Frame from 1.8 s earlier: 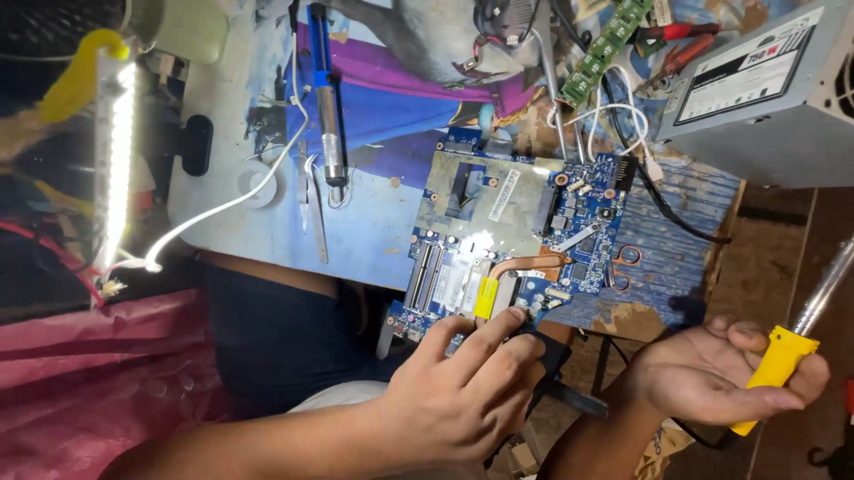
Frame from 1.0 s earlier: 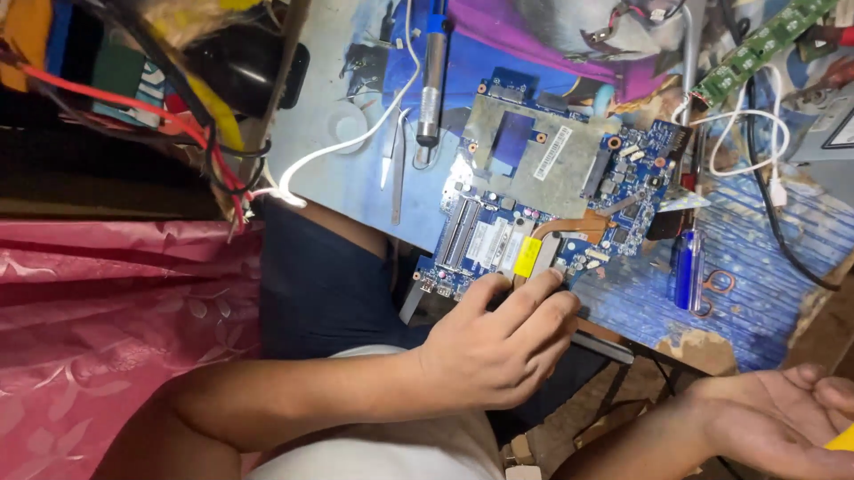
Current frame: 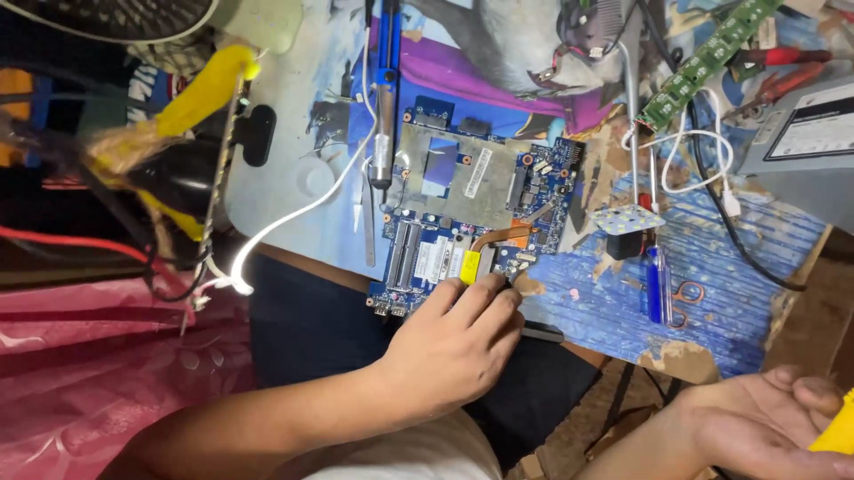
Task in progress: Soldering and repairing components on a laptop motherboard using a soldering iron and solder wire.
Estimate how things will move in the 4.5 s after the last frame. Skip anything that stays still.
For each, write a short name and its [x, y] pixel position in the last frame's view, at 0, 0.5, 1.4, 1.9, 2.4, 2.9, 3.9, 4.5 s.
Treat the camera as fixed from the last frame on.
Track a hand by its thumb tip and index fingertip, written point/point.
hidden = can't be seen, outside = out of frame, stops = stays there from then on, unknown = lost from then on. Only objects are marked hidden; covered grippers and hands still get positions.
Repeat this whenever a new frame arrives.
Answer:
yellow-handled soldering iron: [841, 427] outside [849, 420] outside outside outside outside outside
tiny piece of thin wire: hidden hidden hidden hidden [749, 461] outside outside outside
left hand: [515, 330]/[512, 313] [538, 170]/[533, 158] [532, 98]/[523, 103] [691, 338]/[672, 344] [753, 462]/[726, 465] [701, 476]/[676, 453] outside outside
right hand: [845, 465]/[827, 416] outside/[845, 420] outside outside [742, 478]/outside outside outside outside

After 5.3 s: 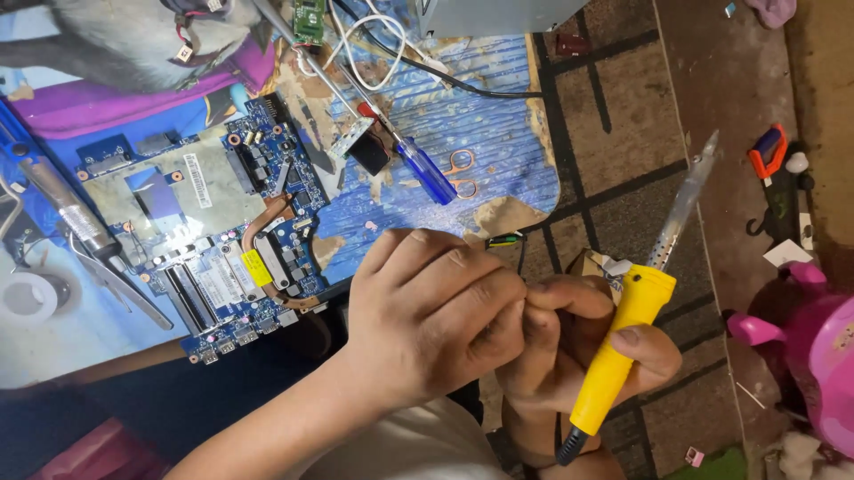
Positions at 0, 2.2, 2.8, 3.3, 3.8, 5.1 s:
yellow-handled soldering iron: [649, 285] [778, 322] [787, 295] [782, 284] [761, 317] [505, 369]
right hand: [551, 311]/[617, 327] [732, 290]/[787, 309] [741, 282]/[783, 304] [788, 340]/[748, 298] [714, 340]/[705, 346] [435, 410]/[479, 425]

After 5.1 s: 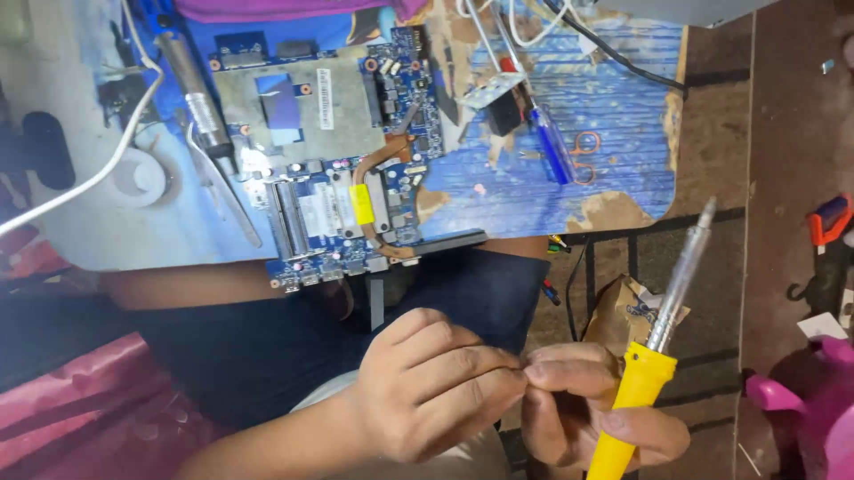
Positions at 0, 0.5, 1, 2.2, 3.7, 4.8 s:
yellow-handled soldering iron: [649, 365] [585, 317] [494, 255] [417, 308] [364, 298] [340, 263]
tiny piece of thin wire: [523, 365] hidden hidden [291, 318] [300, 343] [297, 291]
left hand: [506, 400]/[519, 377] [341, 367]/[349, 373] [257, 309]/[266, 309] [278, 316]/[283, 325] [312, 340]/[315, 343] [306, 288]/[308, 275]
right hand: [544, 395]/[613, 421] [461, 333]/[526, 362] [403, 272]/[442, 295] [341, 325]/[373, 362] [296, 349]/[333, 368] [293, 301]/[326, 321]

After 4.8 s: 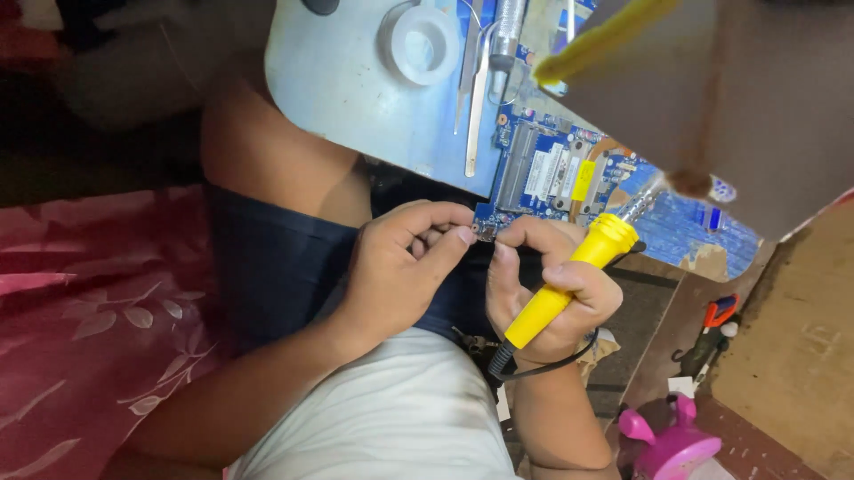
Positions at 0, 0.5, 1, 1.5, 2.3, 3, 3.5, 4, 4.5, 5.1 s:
blue laptop motherboard: [560, 153] [560, 153] [560, 153] [560, 153] [560, 153] [560, 153] [560, 153] [578, 133] [564, 125] [571, 124]
yellow-handled soldering iron: [610, 237] [631, 243] [633, 242] [635, 245] [638, 246] [633, 248] [636, 250] [707, 281] [714, 275] [698, 267]
tiny piece of thin wire: [486, 236] [507, 244] [512, 246] [513, 248] [516, 251] [515, 251] [514, 246] hidden hidden hidden
left hand: [467, 233]/[473, 221] [491, 241]/[498, 233] [496, 244]/[503, 236] [499, 245]/[506, 239] [502, 245]/[511, 235] [501, 245]/[509, 237] [500, 240]/[508, 231] [490, 235]/[492, 227] [478, 226]/[474, 219] [476, 223]/[473, 216]
right hand: [509, 249]/[559, 283] [529, 252]/[579, 290] [531, 257]/[581, 291] [533, 260]/[581, 290] [527, 255]/[556, 278] [528, 255]/[550, 282] [533, 253]/[546, 278] [580, 254]/[632, 296] [599, 244]/[639, 285] [591, 241]/[635, 276]

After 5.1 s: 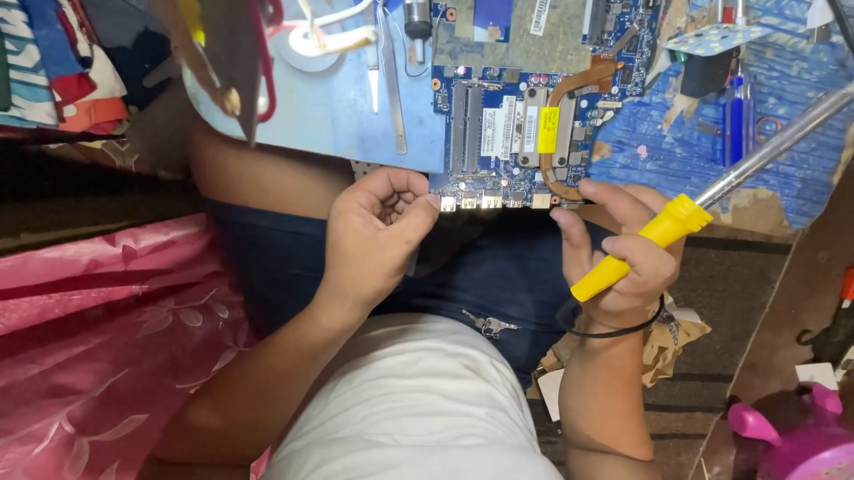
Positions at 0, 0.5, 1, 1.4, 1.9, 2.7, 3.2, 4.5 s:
yellow-handled soldering iron: [683, 217] [683, 216] [684, 216] [684, 215] [698, 243] [699, 259] [692, 253] [601, 203]
tiny piece of thin wire: hidden hidden hidden hidden [464, 233] [530, 275] [529, 278] [473, 229]
left hand: [432, 201]/[429, 194] [425, 197]/[435, 190] [436, 202]/[441, 196] [435, 195]/[437, 194] [447, 231]/[464, 231] [521, 273]/[528, 266] [518, 275]/[526, 277] [424, 220]/[428, 213]
right hand: [558, 204]/[605, 236] [559, 198]/[607, 231] [560, 198]/[606, 230] [555, 199]/[604, 232] [538, 239]/[609, 279] [538, 285]/[632, 329] [537, 290]/[636, 332] [482, 234]/[545, 263]

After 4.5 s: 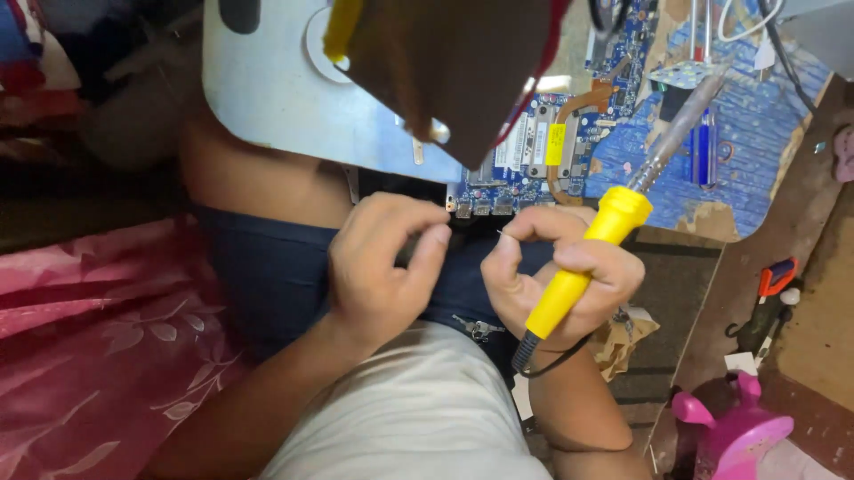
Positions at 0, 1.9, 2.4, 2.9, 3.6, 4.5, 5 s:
blue laptop motherboard: [554, 104] [554, 104] [554, 104] [554, 104] [554, 104] [546, 88] [579, 47]
tiny piece of thin wire: [502, 233] [489, 267] [499, 260] [519, 218] [528, 183] [543, 166] [551, 153]
left hand: [441, 225]/[445, 219] [483, 255]/[479, 272] [491, 251]/[491, 266] [507, 211]/[507, 226] [511, 176]/[515, 190] [437, 207]/[443, 200] [474, 168]/[488, 165]

